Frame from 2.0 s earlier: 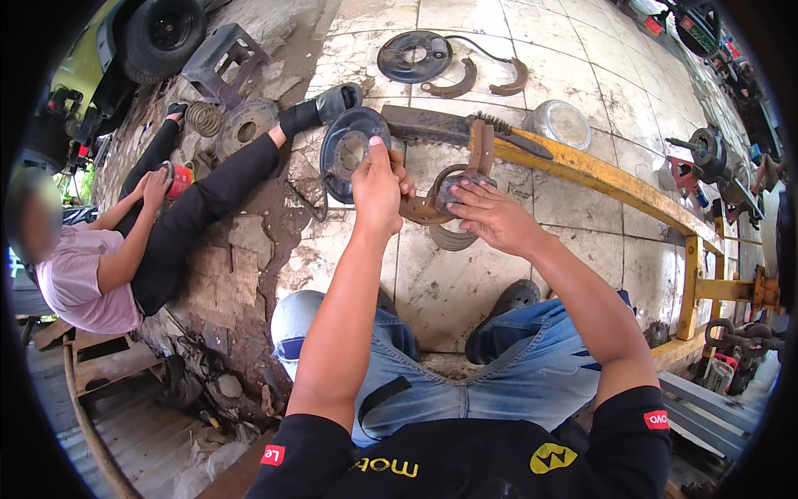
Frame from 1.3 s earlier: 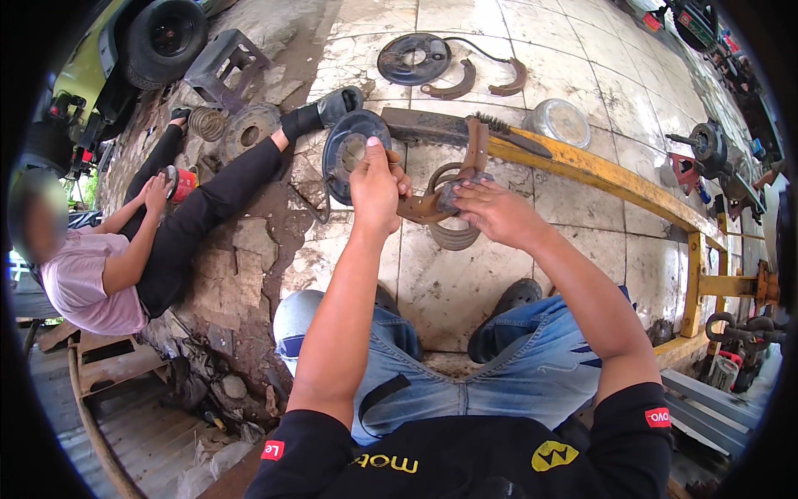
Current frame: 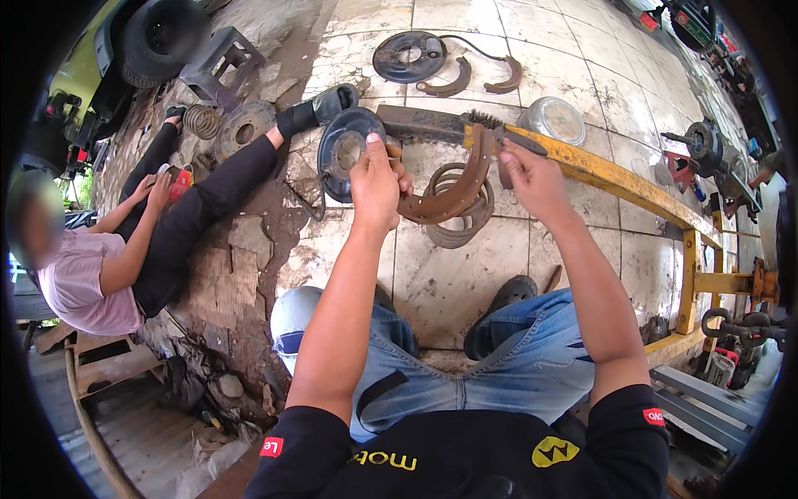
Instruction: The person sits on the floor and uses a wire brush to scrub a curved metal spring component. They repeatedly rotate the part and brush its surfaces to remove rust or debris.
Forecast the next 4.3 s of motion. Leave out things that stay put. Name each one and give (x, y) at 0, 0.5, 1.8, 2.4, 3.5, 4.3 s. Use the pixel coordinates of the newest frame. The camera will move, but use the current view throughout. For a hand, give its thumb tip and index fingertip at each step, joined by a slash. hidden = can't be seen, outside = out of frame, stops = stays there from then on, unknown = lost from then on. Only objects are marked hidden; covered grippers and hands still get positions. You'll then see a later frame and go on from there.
rusty curved brake shoe: (458, 197) (460, 195) (456, 180) (455, 141) (449, 142) (464, 179)
piece of sandpaper: (505, 167) (527, 164) (504, 175) (516, 148) (537, 139) (509, 147)
left hand: (371, 134)/(396, 156) (371, 134)/(397, 156) (510, 270)/(496, 257) (476, 227)/(469, 204) (445, 186)/(424, 157) (450, 210)/(437, 174)
right hand: (504, 155)/(507, 150) (541, 138)/(537, 147) (513, 151)/(504, 163) (537, 129)/(520, 134) (557, 127)/(555, 123) (531, 177)/(497, 133)

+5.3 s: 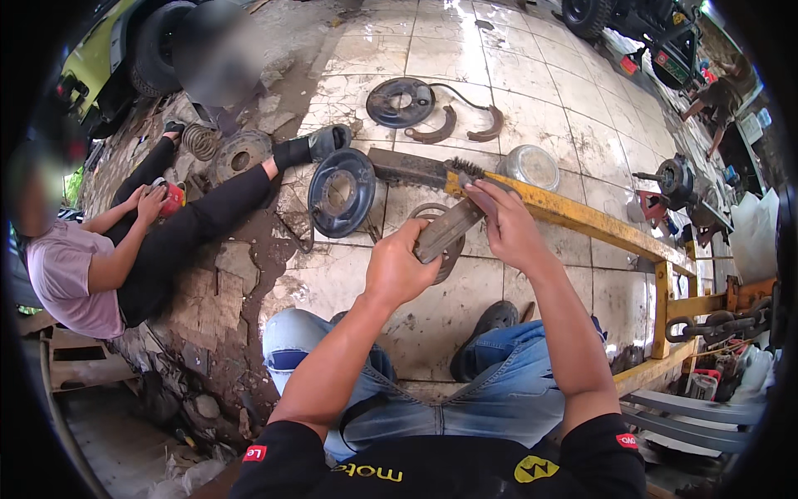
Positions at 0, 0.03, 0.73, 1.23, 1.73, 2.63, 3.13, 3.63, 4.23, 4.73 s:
rusty curved brake shoe: (450, 226) (452, 228) (442, 227) (432, 201) (421, 200) (437, 202) (430, 207) (430, 205) (423, 215) (426, 208)
piece of sandpaper: (476, 193) (478, 196) (460, 193) (482, 171) (473, 173) (480, 170) (470, 173) (467, 164) (437, 183) (452, 172)
left hand: (439, 255)/(428, 226) (439, 254)/(429, 226) (440, 250)/(425, 222) (429, 230)/(421, 216) (418, 220)/(416, 228) (406, 213)/(437, 226) stops
right hand: (496, 223)/(470, 187) (496, 223)/(470, 188) (489, 227)/(458, 190) (499, 210)/(478, 164) (488, 209)/(469, 170) (473, 199)/(478, 171) (465, 205)/(467, 176) (457, 202)/(457, 170) (445, 214)/(440, 178) (454, 209)/(450, 174)

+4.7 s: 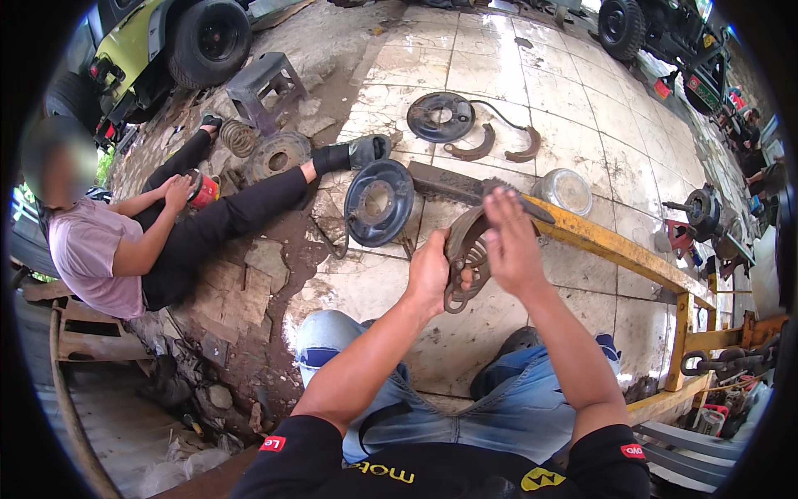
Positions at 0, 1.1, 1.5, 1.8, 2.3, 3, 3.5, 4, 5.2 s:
rusty curved brake shoe: (464, 227) (462, 232) (461, 231) (468, 221) (460, 225) (464, 230) (465, 229) (469, 219) (464, 251)
piece of sandpaper: (493, 193) (483, 200) (483, 202) (504, 188) (493, 199) (499, 195) (503, 192) (535, 196) (536, 196)
left hand: (441, 226)/(467, 239) (444, 229)/(466, 242) (443, 228)/(465, 241) (441, 225)/(468, 236) (436, 228)/(464, 238) (439, 233)/(467, 242) (440, 229)/(468, 241) (437, 221)/(458, 241) (465, 270)/(461, 256)
right hand: (492, 231)/(490, 195) (487, 237)/(482, 203) (490, 235)/(486, 202) (500, 226)/(501, 193) (490, 234)/(488, 200) (498, 227)/(498, 202) (508, 240)/(500, 198) (548, 231)/(534, 189) (544, 232)/(538, 188)

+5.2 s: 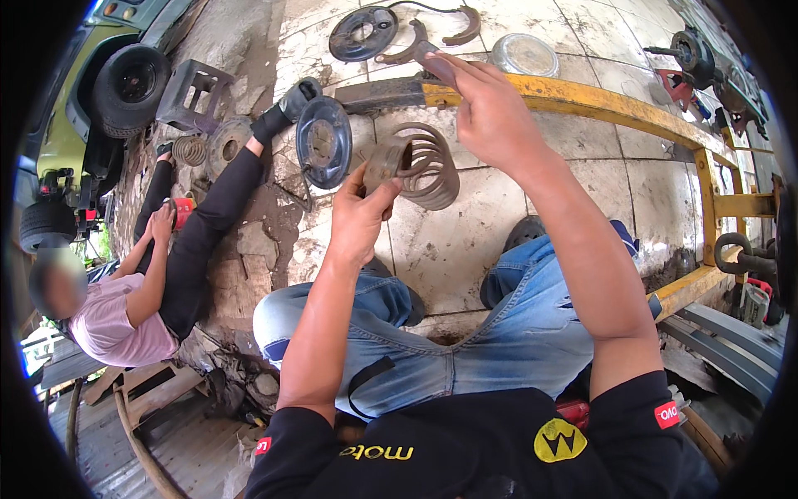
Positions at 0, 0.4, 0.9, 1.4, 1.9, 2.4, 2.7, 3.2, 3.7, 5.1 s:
rusty curved brake shoe: (388, 160) (366, 131) (380, 128) (352, 124) (375, 131) (366, 130) (369, 125) (395, 128) (391, 141) (440, 176)
piece of sandpaper: (435, 65) (446, 59) (453, 56) (448, 63) (427, 70) (420, 84) (438, 70) (404, 79) (419, 97) (457, 85)
left hand: (393, 180)/(390, 166) (368, 179)/(357, 148) (377, 171)/(374, 150) (346, 159)/(357, 161) (389, 196)/(383, 165) (370, 205)/(371, 166) (364, 204)/(366, 170) (365, 197)/(366, 156) (346, 208)/(361, 172) (365, 240)/(393, 208)
right hand: (470, 102)/(428, 55) (477, 96)/(445, 52) (485, 96)/(450, 50) (482, 100)/(443, 54) (447, 108)/(400, 72) (446, 113)/(404, 76) (456, 109)/(423, 66) (465, 111)/(397, 82) (460, 127)/(409, 110) (502, 109)/(454, 84)

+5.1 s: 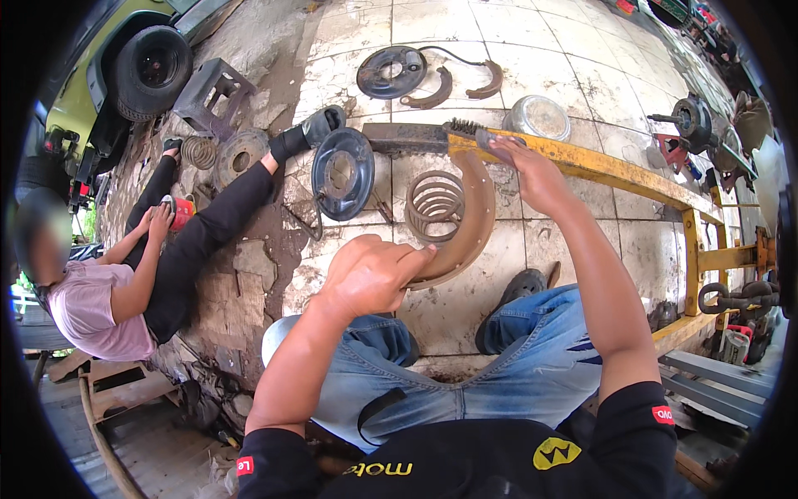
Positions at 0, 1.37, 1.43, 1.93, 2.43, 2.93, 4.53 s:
rusty curved brake shoe: (475, 227) (430, 197) (431, 199) (436, 198) (442, 190) (444, 199) (447, 190)
piece of sandpaper: (491, 143) (423, 184) (422, 186) (429, 178) (463, 140) (441, 163) (470, 142)
left hand: (396, 278)/(429, 252) (386, 239)/(400, 211) (386, 239)/(400, 211) (391, 239)/(407, 208) (390, 242)/(408, 211) stops
right hand: (527, 171)/(489, 142) (479, 200)/(433, 177) (470, 208)/(423, 190) (479, 193)/(439, 171) (495, 176)/(456, 149) (490, 182)/(450, 160) (504, 173)/(464, 143)

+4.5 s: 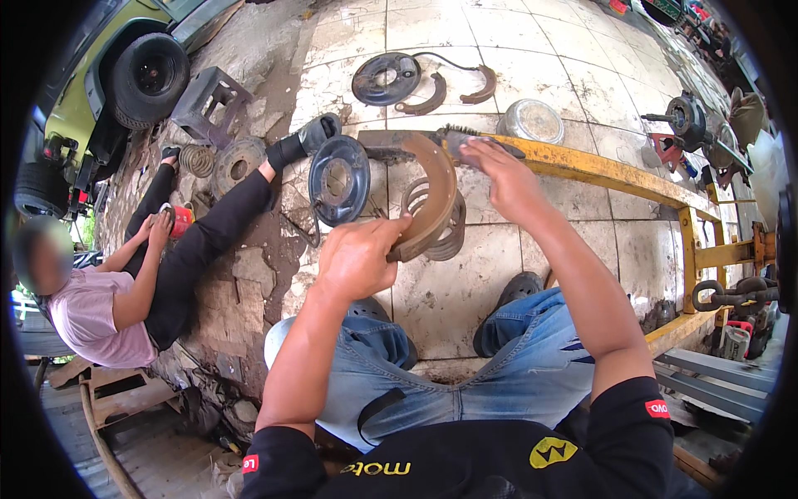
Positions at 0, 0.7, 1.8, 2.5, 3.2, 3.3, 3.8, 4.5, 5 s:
rusty curved brake shoe: (440, 196) (409, 192) (400, 186) (389, 150) (408, 135) (407, 135) (441, 145) (436, 160) (442, 191)
piece of sandpaper: (463, 147) (441, 145) (437, 153) (453, 123) (492, 128) (495, 133) (520, 130) (502, 136) (486, 145)
left hand: (387, 251)/(406, 220) (399, 233)/(407, 207) (395, 230)/(402, 222) (368, 224)/(378, 202) (363, 220)/(373, 201) (364, 222)/(380, 189) (370, 227)/(416, 200) (409, 219)/(416, 193) (422, 238)/(413, 214)
right hand: (496, 177)/(456, 149) (479, 178)/(445, 145) (468, 187)/(432, 152) (472, 173)/(453, 126) (485, 158)/(476, 129) (483, 151)/(476, 127) (510, 140)/(497, 122) (503, 157)/(489, 132) (511, 191)/(485, 145)

